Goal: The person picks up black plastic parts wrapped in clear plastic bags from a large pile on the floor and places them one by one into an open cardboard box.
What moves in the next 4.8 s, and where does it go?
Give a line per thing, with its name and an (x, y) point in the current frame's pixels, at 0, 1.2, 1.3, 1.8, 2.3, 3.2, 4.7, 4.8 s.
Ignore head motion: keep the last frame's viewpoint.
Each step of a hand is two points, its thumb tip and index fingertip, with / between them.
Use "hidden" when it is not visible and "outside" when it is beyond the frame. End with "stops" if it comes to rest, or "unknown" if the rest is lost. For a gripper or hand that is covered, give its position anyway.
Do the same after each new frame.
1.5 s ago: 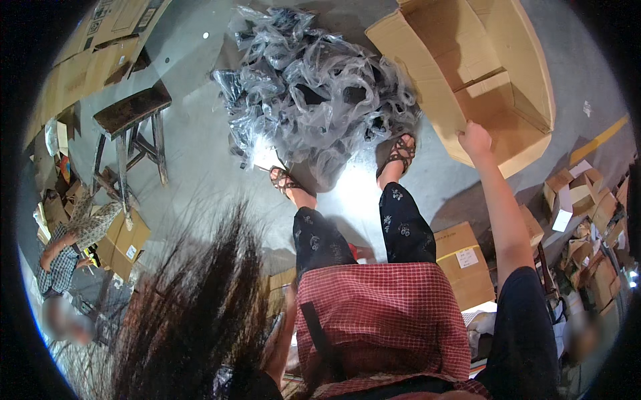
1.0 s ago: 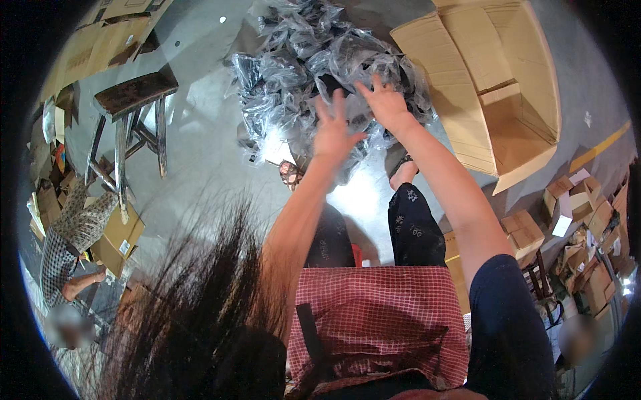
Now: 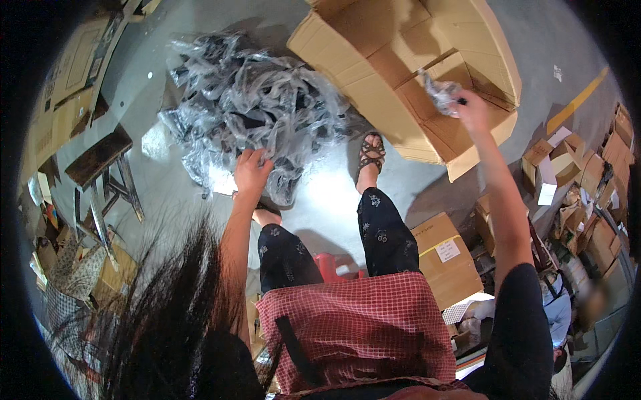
large open cardboard box: (421, 70) (421, 70) (421, 70) (421, 70) (421, 70) (414, 79) (420, 86) (419, 87)
bagged black plastic part: (442, 95) (413, 121) stops
bagged black plastic part: (262, 165) (430, 89) (421, 102) (421, 108) (422, 112) (442, 107) (415, 117) (404, 119)
left hand: (267, 162)/(262, 151) (406, 125)/(397, 103) (384, 148)/(376, 133) (302, 204)/(293, 197) (310, 209)/(306, 203) (390, 70)/(392, 61) (395, 68)/(395, 66) (384, 64)/(383, 62)
right hand: (449, 108)/(451, 98) (432, 101)/(433, 90) (424, 111)/(424, 102) (412, 127)/(417, 112) (425, 126)/(420, 112) (450, 90)/(442, 90) (416, 113)/(415, 118) (408, 115)/(405, 119)

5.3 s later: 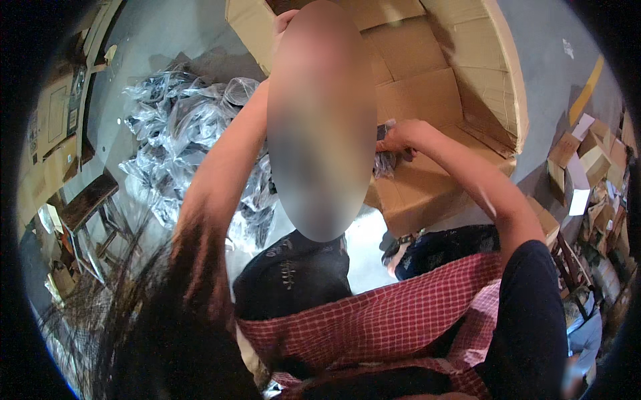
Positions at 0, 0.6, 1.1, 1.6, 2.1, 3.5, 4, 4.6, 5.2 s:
large open cardboard box: (411, 100) (377, 85) stops
bagged black plastic part: (386, 142) (379, 123) (382, 112) (365, 114) (374, 112) (393, 104) (371, 112) (404, 114) (370, 114)
bagged black plastic part: hidden hidden (290, 163) (294, 163) (292, 165) (275, 161) (273, 165) (270, 161) (269, 160)
left hand: (342, 47)/(350, 43) (303, 150)/(285, 127) (303, 150)/(295, 130) (300, 148)/(292, 130) (281, 151)/(281, 139) (257, 161)/(253, 152) (254, 160)/(251, 151) stops
right hand: (369, 151)/(400, 150) (364, 108)/(381, 88) (380, 106)/(373, 89) (375, 136)/(366, 123) (367, 107)/(372, 103) (370, 82)/(367, 96) (358, 88)/(362, 91) (394, 115)/(389, 116) (386, 122)/(366, 113)

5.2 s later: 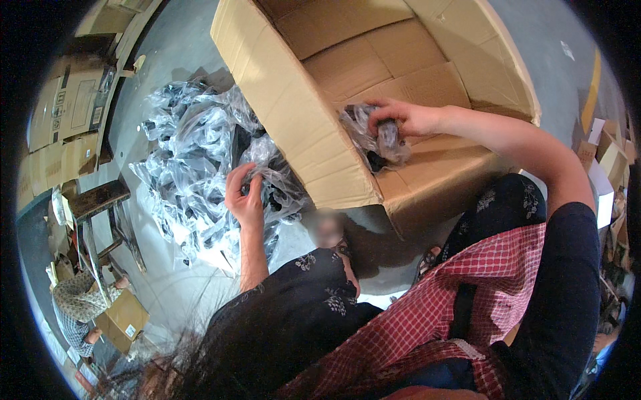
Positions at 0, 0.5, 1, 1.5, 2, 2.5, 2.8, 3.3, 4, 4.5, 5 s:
bagged black plastic part: (381, 132) (383, 133) (376, 129) (380, 135) (389, 129) (376, 145) (379, 138) (377, 129) (394, 140) (383, 143) (376, 141)
bagged black plastic part: (274, 180) (275, 179) (277, 180) (278, 180) (282, 181) (282, 181) (278, 181) (271, 187) (262, 184) (171, 167) (79, 122)
left hand: (257, 177)/(252, 166) (259, 176)/(255, 167) (260, 178)/(256, 169) (266, 177)/(263, 167) (267, 178)/(264, 169) (269, 177)/(265, 167) (262, 180)/(258, 170) (250, 187)/(246, 176) (243, 185)/(240, 174) (146, 187)/(135, 180) (60, 187)/(45, 185)
right hand: (398, 140)/(377, 130) (383, 128)/(368, 115) (390, 135)/(370, 108) (396, 141)/(372, 120) (407, 135)/(375, 121) (394, 154)/(358, 137) (394, 147)/(359, 129) (377, 124)/(366, 110) (384, 122)/(362, 113) (389, 132)/(376, 109) (381, 135)/(361, 112)

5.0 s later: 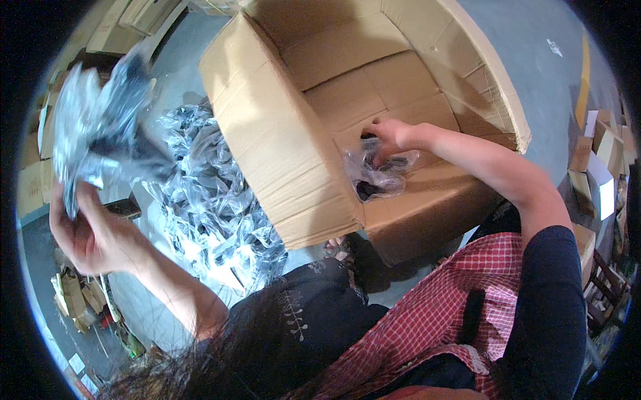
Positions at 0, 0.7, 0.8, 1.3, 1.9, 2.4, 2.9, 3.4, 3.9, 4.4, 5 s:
large open cardboard box: (371, 110) (371, 110) (371, 110) (371, 110) (405, 109) (395, 102) (449, 64) (448, 71) (440, 92) (419, 104) (428, 121)
bagged black plastic part: (108, 120) (360, 89) (356, 94) (388, 124) (410, 155) (418, 141) hidden hidden hidden (434, 144) (434, 144)
bagged black plastic part: hidden hidden hidden hidden (299, 138) (306, 131) (312, 126) (317, 144) (305, 119) (477, 122) (459, 146)
left hand: (85, 175)/(69, 170) (344, 81)/(344, 68) (346, 82)/(337, 69) (387, 109)/(375, 97) (356, 87)/(332, 74) (294, 154)/(290, 140) (405, 156)/(404, 146) (406, 159)/(409, 154) (370, 164)/(371, 167) (302, 154)/(307, 154) (302, 175)/(306, 171)
right hand: (387, 154)/(368, 133) (407, 106)/(396, 99) (406, 89)/(400, 79) (392, 136)/(387, 117) (403, 173)/(403, 163) (423, 158)/(415, 133) (327, 110)/(319, 87) (313, 137)/(305, 125) (349, 94)/(334, 88) (485, 117)/(483, 118) (467, 160)/(452, 140)

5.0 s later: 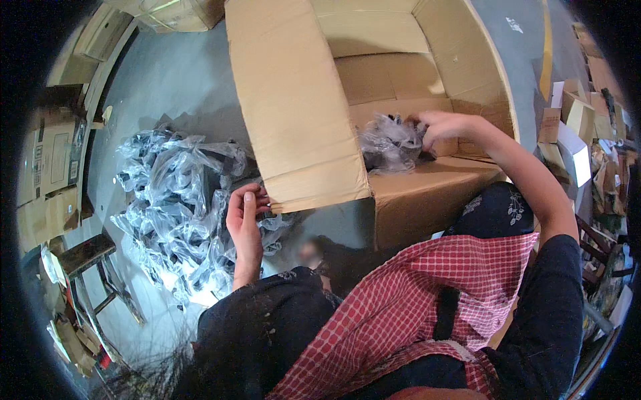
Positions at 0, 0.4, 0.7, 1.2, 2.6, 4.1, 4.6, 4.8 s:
bagged black plastic part: (272, 222) (263, 207) (263, 209) (279, 218) (278, 210) (432, 132) (440, 135) (440, 135)
bagged black plastic part: hidden hidden hidden hidden hidden (262, 223) (265, 225) (227, 223)
left hand: (254, 194)/(258, 188) (280, 233)/(279, 215) (272, 227)/(277, 211) (278, 232)/(283, 220) (259, 224)/(256, 217) (268, 240)/(263, 230) (255, 248)/(249, 240) (215, 257)/(204, 251)
right hand: (426, 149)/(408, 129) (383, 139)/(379, 117) (387, 141)/(382, 122) (372, 111)/(358, 102) (293, 231)/(286, 198) (444, 138)/(439, 137) (428, 95)/(425, 84) (375, 88)/(363, 81)

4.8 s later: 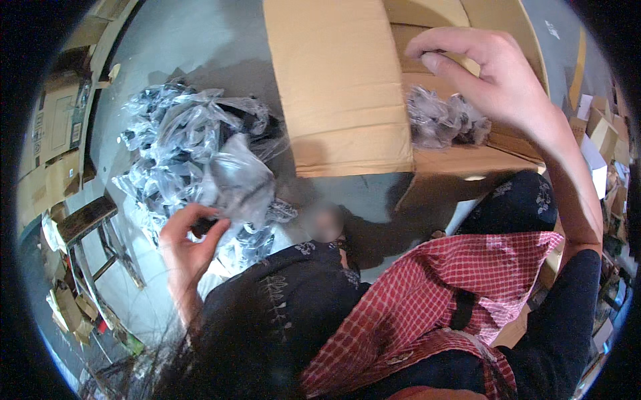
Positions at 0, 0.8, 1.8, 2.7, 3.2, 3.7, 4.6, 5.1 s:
bagged black plastic part: (236, 187) (493, 51) (484, 123) (476, 121) (466, 118) stops
bagged black plastic part: hidden hidden (234, 115) (234, 115) (251, 112) (253, 113) (244, 98) (241, 102)
left hand: (222, 225)/(210, 218) (276, 81)/(283, 53) (259, 226)/(240, 209) (241, 142)/(226, 121) (230, 91)/(226, 84) (233, 108)/(238, 97) (217, 159)/(197, 130) (223, 110)/(211, 90)
right hand: (432, 59)/(417, 49) (494, 58)/(504, 52) (491, 121)/(486, 121) (305, 84)/(287, 78) (280, 104)/(281, 105) (263, 93)/(259, 97) (251, 98)/(253, 90) (257, 109)/(260, 95)

